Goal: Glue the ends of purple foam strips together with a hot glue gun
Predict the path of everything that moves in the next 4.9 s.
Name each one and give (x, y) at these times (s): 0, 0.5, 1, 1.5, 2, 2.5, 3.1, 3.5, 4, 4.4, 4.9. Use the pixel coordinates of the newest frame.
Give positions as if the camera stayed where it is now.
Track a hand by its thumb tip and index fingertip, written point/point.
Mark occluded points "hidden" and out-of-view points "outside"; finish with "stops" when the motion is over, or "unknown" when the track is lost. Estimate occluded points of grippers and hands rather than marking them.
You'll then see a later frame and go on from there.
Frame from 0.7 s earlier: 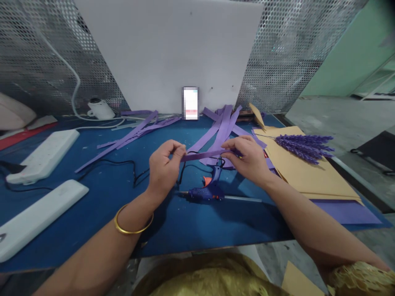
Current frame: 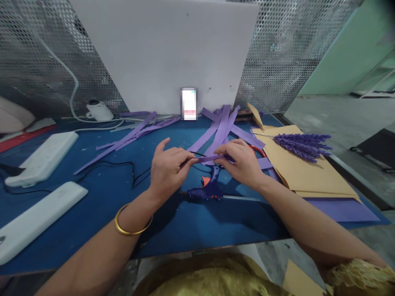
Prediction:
long purple foam strip: (218, 157) (213, 163) (212, 165) (213, 165) (212, 166) (212, 165) (213, 165) (211, 167) (212, 163) stops
left hand: (198, 158)/(196, 161) (200, 160)/(198, 164) (202, 162)/(202, 167) (198, 155)/(193, 160) (206, 165)/(206, 168) (179, 146)/(180, 159) (206, 167)/(206, 162) (207, 168)/(205, 171) (205, 164)/(201, 170) (200, 162)/(199, 167) (199, 160)/(196, 166)
right hand: (215, 157)/(216, 158) (211, 163)/(212, 163) (210, 166)/(210, 165) (210, 165)/(210, 164) (208, 168)/(210, 165) (209, 166)/(210, 164) (209, 166)/(210, 163) (207, 171)/(208, 167) (209, 166)/(210, 162) (211, 164)/(211, 161) (212, 163)/(212, 159)

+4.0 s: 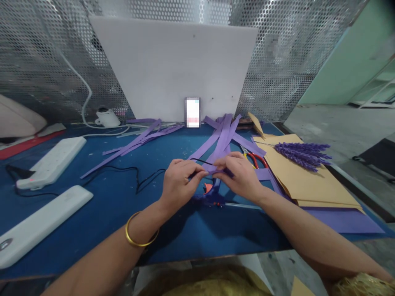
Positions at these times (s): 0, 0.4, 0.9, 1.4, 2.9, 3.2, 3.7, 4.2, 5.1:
long purple foam strip: (215, 169) (214, 170) (215, 170) (217, 168) (223, 157) (223, 156) (220, 162) (216, 167) (213, 171)
left hand: (208, 171)/(205, 176) (204, 168)/(203, 174) (202, 166)/(199, 172) (206, 168)/(199, 171) (197, 162)/(192, 165) (192, 155)/(190, 159) (200, 162)/(197, 166) (205, 169)/(204, 168) (207, 171)/(206, 175)
right hand: (213, 173)/(213, 168) (214, 171)/(214, 167) (215, 170)/(215, 166) (216, 166)/(216, 163) (225, 156)/(227, 153) (225, 155)/(227, 152) (221, 160)/(222, 156) (216, 167)/(216, 163) (213, 171)/(212, 168)

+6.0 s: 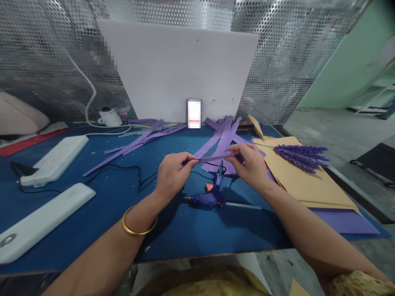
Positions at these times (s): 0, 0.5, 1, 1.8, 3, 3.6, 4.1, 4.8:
long purple foam strip: (223, 157) (222, 156) (223, 154) (217, 168) (214, 166) (166, 187) (166, 187) (183, 191)
blue hot glue gun: (210, 199) (210, 199) (210, 199) (210, 199) (210, 199) (208, 198) (214, 190) (220, 175)
left hand: (197, 160)/(196, 164) (192, 153)/(188, 158) (174, 142)/(176, 153) (206, 166)/(203, 170) (203, 159)/(202, 165) (169, 135)/(170, 144) (171, 134)/(172, 147) (189, 147)/(185, 162)
right hand: (227, 156)/(227, 153) (226, 156)/(227, 153) (228, 155)/(228, 152) (219, 166)/(218, 164) (216, 171)/(217, 164) (220, 186)/(203, 185) (222, 191)/(212, 186) (213, 185)/(215, 183)

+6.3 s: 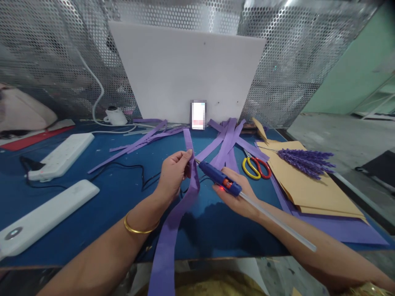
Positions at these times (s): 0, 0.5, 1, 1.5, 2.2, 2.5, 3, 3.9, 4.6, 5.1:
long purple foam strip: (189, 191) (189, 190) (188, 190) (188, 190) (186, 189) (185, 189) (185, 189) (183, 187) (178, 182) (170, 175)
blue hot glue gun: (219, 178) (218, 178) (218, 179) (217, 180) (216, 182) (216, 182) (216, 185) (215, 185) (219, 173) (212, 211)
left hand: (195, 149)/(191, 164) (194, 148)/(190, 163) (193, 147)/(189, 162) (192, 147)/(189, 160) (189, 146)/(188, 157) (189, 146)/(188, 156) (189, 145)/(187, 156) (188, 143)/(185, 154) (183, 140)/(181, 151) (167, 133)/(169, 143)
right hand: (213, 187)/(224, 189) (213, 188)/(225, 189) (213, 187)/(224, 189) (213, 188)/(223, 190) (212, 190)/(222, 191) (212, 191)/(222, 192) (211, 193)/(221, 193) (211, 194)/(222, 194) (212, 183)/(220, 184) (226, 204)/(210, 209)

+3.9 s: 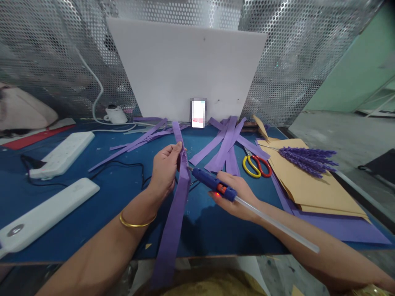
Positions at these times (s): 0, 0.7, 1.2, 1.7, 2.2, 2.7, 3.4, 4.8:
long purple foam strip: (182, 186) (177, 180) (169, 173) (190, 172) (215, 158) (217, 164) (218, 166) (218, 171)
blue hot glue gun: (214, 183) (219, 171) (211, 209) (218, 197) stops
left hand: (187, 141)/(184, 153) (181, 138)/(180, 149) (166, 131)/(168, 141) (181, 136)/(177, 142) (189, 143)/(182, 147) (208, 159)/(202, 159) (204, 159)/(195, 147) (214, 173)/(214, 174)
right hand: (209, 193)/(222, 193) (211, 181)/(219, 182) (226, 203)/(209, 208) (217, 185)/(201, 174) (226, 165)/(224, 154) (220, 169)/(227, 168) (223, 163)/(229, 168) (221, 169)/(228, 173)

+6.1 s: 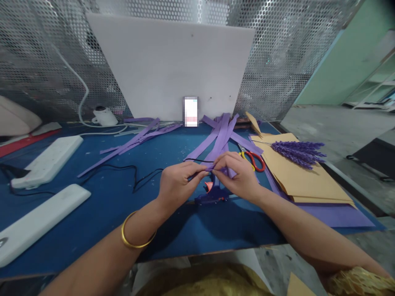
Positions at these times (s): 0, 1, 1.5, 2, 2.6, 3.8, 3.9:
left hand: (208, 172)/(211, 172) (206, 171)/(207, 174) (200, 166)/(202, 170) (188, 155)/(190, 166) (171, 139)/(172, 148) (185, 147)/(186, 153) (198, 159)/(196, 161)
right hand: (215, 169)/(218, 174) (214, 170)/(218, 176) (221, 161)/(226, 168) stops

